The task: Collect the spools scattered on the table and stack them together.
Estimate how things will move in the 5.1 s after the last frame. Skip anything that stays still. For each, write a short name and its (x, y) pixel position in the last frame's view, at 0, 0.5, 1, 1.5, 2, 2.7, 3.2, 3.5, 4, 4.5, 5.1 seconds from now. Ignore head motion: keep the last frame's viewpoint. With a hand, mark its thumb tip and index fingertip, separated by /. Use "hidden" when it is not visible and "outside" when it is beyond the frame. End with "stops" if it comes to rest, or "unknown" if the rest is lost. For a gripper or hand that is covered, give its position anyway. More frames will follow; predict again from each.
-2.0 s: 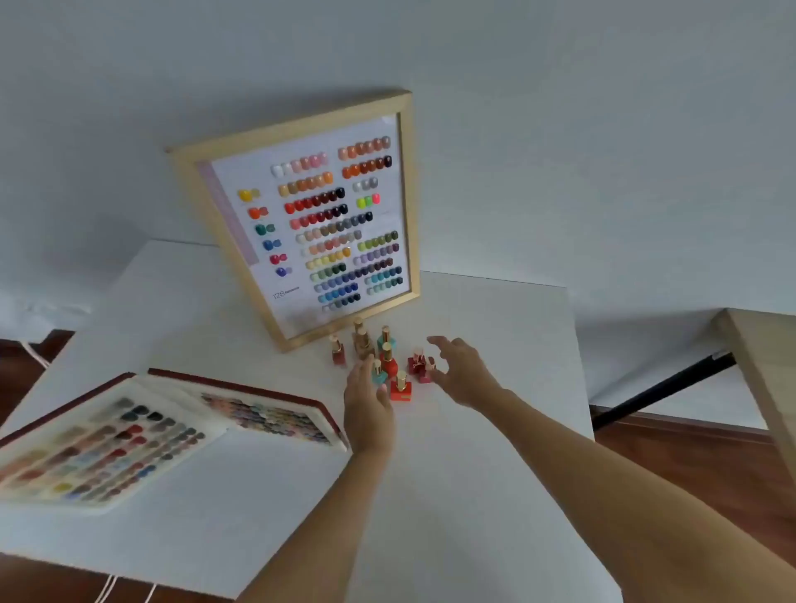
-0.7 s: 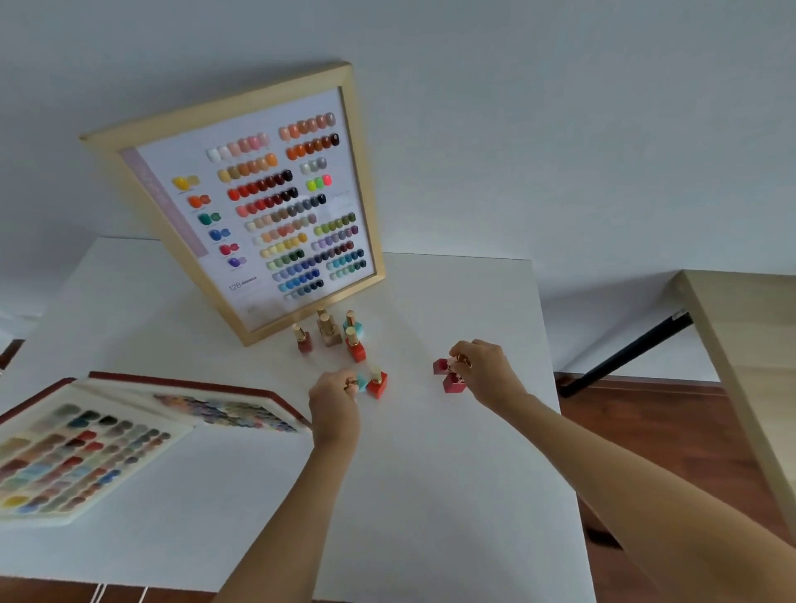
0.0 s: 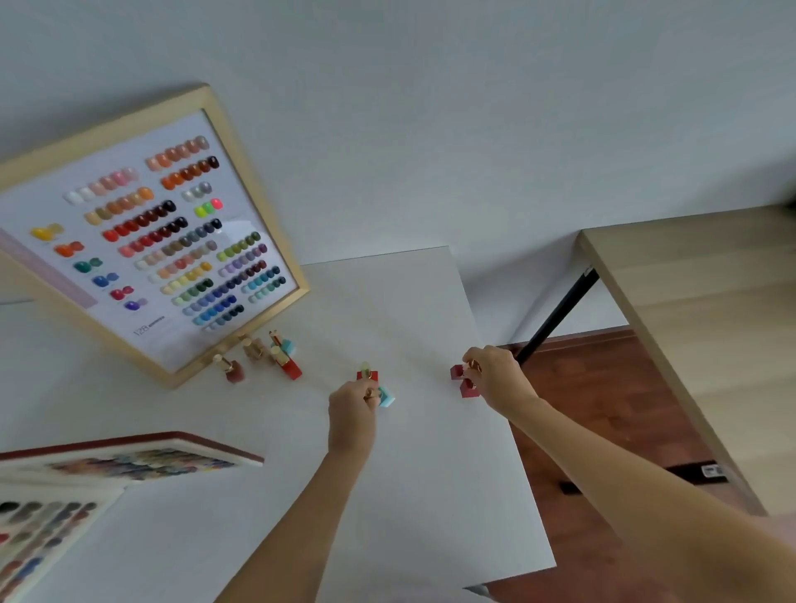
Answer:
teal bottle: (384, 398) (434, 382) (447, 382) stops
orange-red bottle: (367, 375) (367, 375) (367, 375) (367, 375) (351, 383) (295, 357) (312, 376) (367, 367) (458, 358) (465, 363) (469, 359)
orange-red bottle: (289, 366) (289, 366) (289, 366) (289, 366) (289, 366) (289, 366) (299, 375) (352, 366) (444, 356) (454, 356) (456, 359)
dusty pink bottle: (231, 370) (231, 370) (231, 370) (231, 370) (225, 364) (250, 360) hidden hidden hidden hidden (432, 364)
beige bottle: (257, 352) (257, 352) (257, 352) (257, 352) (257, 352) (259, 363) (260, 372) (316, 362) (420, 354) (439, 354) (444, 357)
left hand: (369, 395)/(375, 385) (423, 373)/(429, 363) (439, 378)/(443, 360) (346, 360)/(338, 341) (258, 353)/(239, 341) (252, 354)/(241, 350) (263, 366)/(252, 359) (305, 363)/(296, 353) (410, 350)/(411, 342) (438, 351)/(442, 344) (375, 329)/(370, 321)
right hand: (470, 365)/(468, 362) (464, 373)/(461, 367) (462, 391)/(461, 363) (427, 355)/(411, 321) (353, 369)/(351, 375) (280, 357)/(264, 342) (293, 359)/(289, 353) (356, 348)/(352, 345) (455, 342)/(450, 338) (459, 345)/(456, 341) (443, 311)/(439, 310)

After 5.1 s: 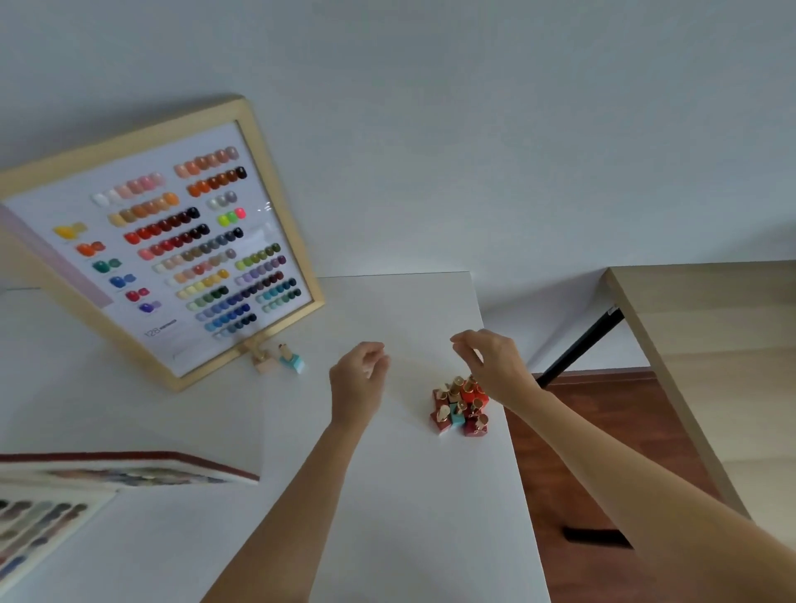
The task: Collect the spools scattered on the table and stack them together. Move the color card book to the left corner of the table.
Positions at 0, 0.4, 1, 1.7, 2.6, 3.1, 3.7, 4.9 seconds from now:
color card book: (81, 491) (81, 491) (81, 491) (81, 491) (81, 491) (81, 491) (81, 491) outside
teal bottle: (292, 361) (292, 361) (287, 366) (416, 437) (459, 448) (429, 490) (369, 575) hidden
beige bottle: (261, 359) (262, 360) (263, 361) (385, 432) (442, 444) (408, 489) (347, 569) hidden
left hand: (384, 357)/(381, 346) (259, 350)/(248, 335) (265, 359)/(259, 348) (384, 430)/(377, 417) (453, 438)/(445, 420) (315, 468)/(310, 444) outside outside
right hand: (458, 344)/(453, 342) (342, 348)/(336, 341) (292, 358)/(282, 354) (427, 433)/(426, 424) (466, 447)/(464, 437) (373, 439)/(373, 424) (133, 483)/(127, 445) outside

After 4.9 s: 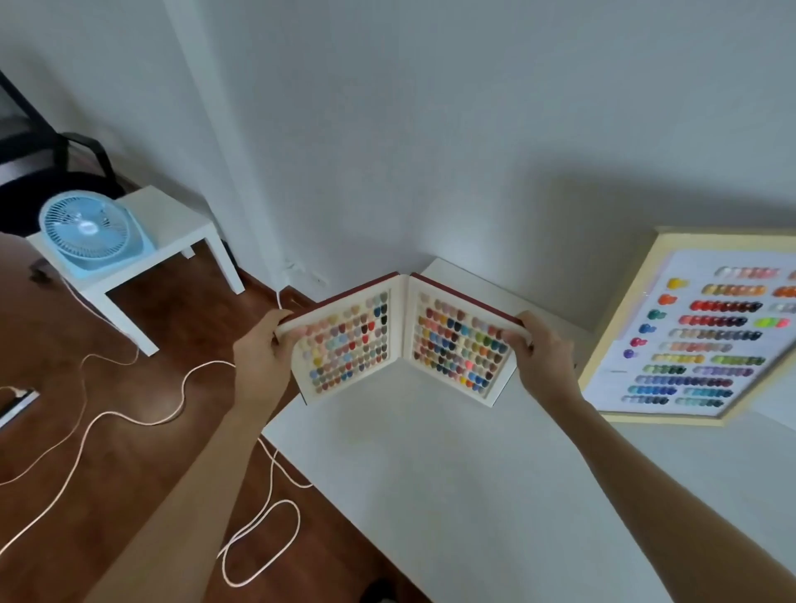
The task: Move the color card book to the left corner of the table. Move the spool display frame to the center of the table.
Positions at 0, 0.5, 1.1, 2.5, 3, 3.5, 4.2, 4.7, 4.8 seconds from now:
color card book: (404, 326) (389, 306) (393, 312) stops
wooden color display frame: (703, 333) (703, 333) (703, 333) (707, 327) (716, 325) (743, 319) (740, 316) (742, 319) (735, 310)
left hand: (299, 327)/(294, 322) (302, 313)/(296, 309) (342, 304)/(314, 279) (630, 329)/(626, 283) (628, 300)/(625, 264) (651, 279)/(653, 245) (647, 281)/(652, 244) (656, 288)/(648, 243) (655, 290)/(644, 245)
right hand: (508, 329)/(508, 330) (475, 302)/(476, 303) (505, 313)/(520, 290) outside outside outside outside outside outside

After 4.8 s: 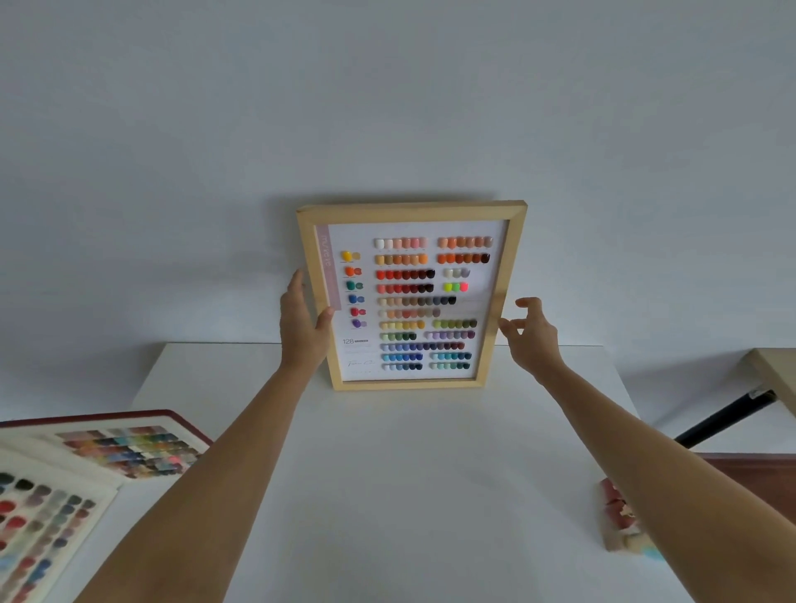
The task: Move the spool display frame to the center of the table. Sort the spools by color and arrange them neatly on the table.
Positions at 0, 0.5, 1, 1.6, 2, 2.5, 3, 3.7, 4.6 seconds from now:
orange-red bottle: hidden hidden (663, 490) (663, 490) (665, 494) (665, 487) (635, 421) (620, 410) (608, 391)
orange-red bottle: hidden hidden hidden (667, 491) (665, 489) (663, 480) (631, 405) (619, 395) (607, 377)
dusty pink bottle: hidden hidden hidden (645, 494) (639, 492) (622, 483) (603, 403) (595, 395) (590, 375)
dusty pink bottle: hidden hidden hidden (649, 517) (644, 522) (619, 511) (602, 423) (597, 412) (591, 386)
left hand: (332, 307)/(301, 271) (405, 376)/(390, 341) (542, 477)/(540, 445) (658, 514)/(638, 466) (650, 495)/(640, 472) (619, 471)/(611, 474) (603, 390)/(590, 390) (603, 397)/(584, 388) (600, 389)/(590, 383)
right hand: (503, 319)/(517, 305) (586, 384)/(588, 376) (746, 503)/(738, 495) (689, 484)/(669, 459) (670, 478)/(652, 464) (666, 468)/(655, 460) (638, 395)/(639, 395) (620, 414)/(622, 383) (604, 393)/(607, 389)

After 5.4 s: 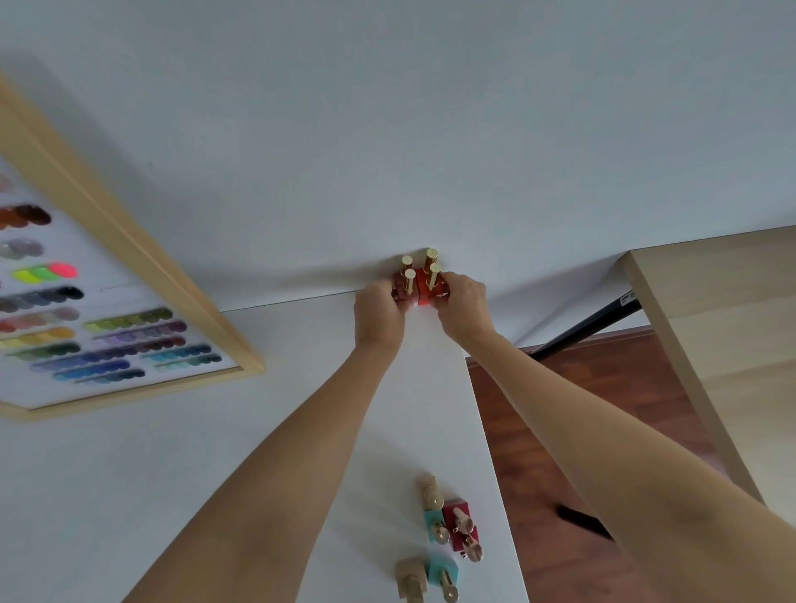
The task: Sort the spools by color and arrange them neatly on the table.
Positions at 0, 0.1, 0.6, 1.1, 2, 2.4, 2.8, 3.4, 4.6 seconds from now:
pair of crimson bottles: (463, 528) (463, 528) (463, 528) (463, 528) (474, 517) (464, 480) (418, 395) (397, 343) (353, 344)
beige bottle: (430, 491) (430, 491) (430, 491) (430, 491) (430, 494) (417, 466) (366, 387) (361, 298) (363, 292)
beige bottle: (412, 579) (412, 579) (412, 579) (412, 579) (409, 501) (403, 482) (366, 403) (362, 315) (368, 306)
left hand: (412, 297)/(406, 299) (411, 297)/(404, 299) (401, 392)/(391, 361) outside/(406, 550) (400, 522)/(448, 461) (407, 500)/(418, 460) (377, 424)/(366, 388) (368, 328)/(360, 298) (364, 357)/(344, 329)
right hand: (438, 298)/(438, 295) (438, 297)/(440, 294) (463, 381)/(456, 360) (478, 563)/(454, 491) (469, 540)/(463, 494) (459, 504)/(455, 466) (415, 415)/(416, 382) (394, 361)/(394, 333) (379, 315)/(363, 277)

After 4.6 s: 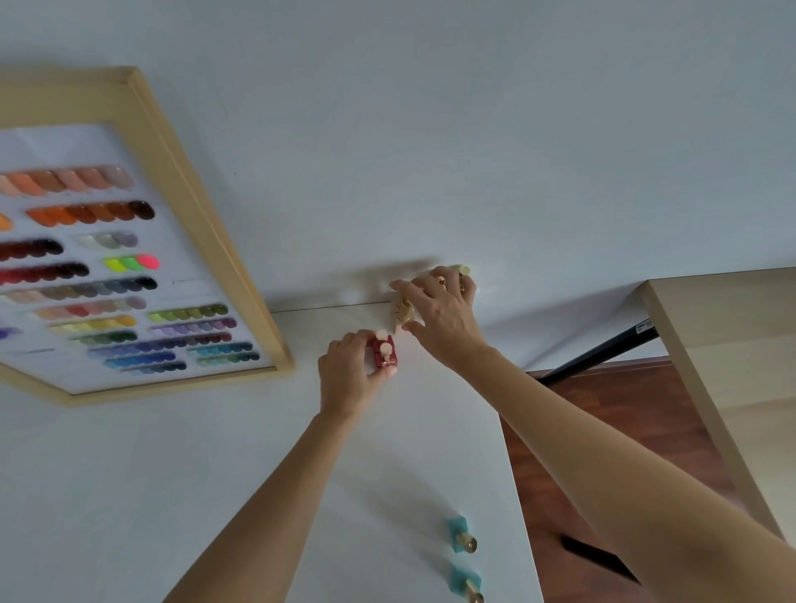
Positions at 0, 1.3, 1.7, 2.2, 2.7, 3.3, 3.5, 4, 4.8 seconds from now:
pair of crimson bottles: (383, 352) (383, 307) (369, 307) stops
teal bottle: (461, 535) (461, 535) (461, 535) (461, 535) (466, 553) (495, 461) (498, 392) (472, 303) (459, 296)
teal bottle: (466, 584) (466, 584) (466, 584) (466, 584) (472, 584) (460, 546) (459, 452) (458, 330) (464, 311)
orange-red bottle: hidden (447, 290) (433, 289) stops
dusty pink bottle: hidden (425, 291) (412, 290) stops
dusty pink bottle: hidden (426, 308) (413, 309) stops
beige bottle: (399, 302) (404, 289) (390, 287) stops
left hand: (392, 365)/(375, 337) (406, 325)/(377, 309) (392, 326)/(366, 312) (389, 379)/(368, 349) outside (470, 560)/(465, 554) (466, 464)/(458, 450) (465, 333)/(460, 318) (442, 324)/(433, 302)
right hand: (411, 325)/(399, 288) (443, 317)/(444, 310) (435, 318)/(434, 316) (462, 379)/(449, 359) (477, 574)/(459, 552) (512, 460)/(513, 450) (514, 387)/(516, 381) (479, 296)/(481, 293) (461, 330)/(477, 298)

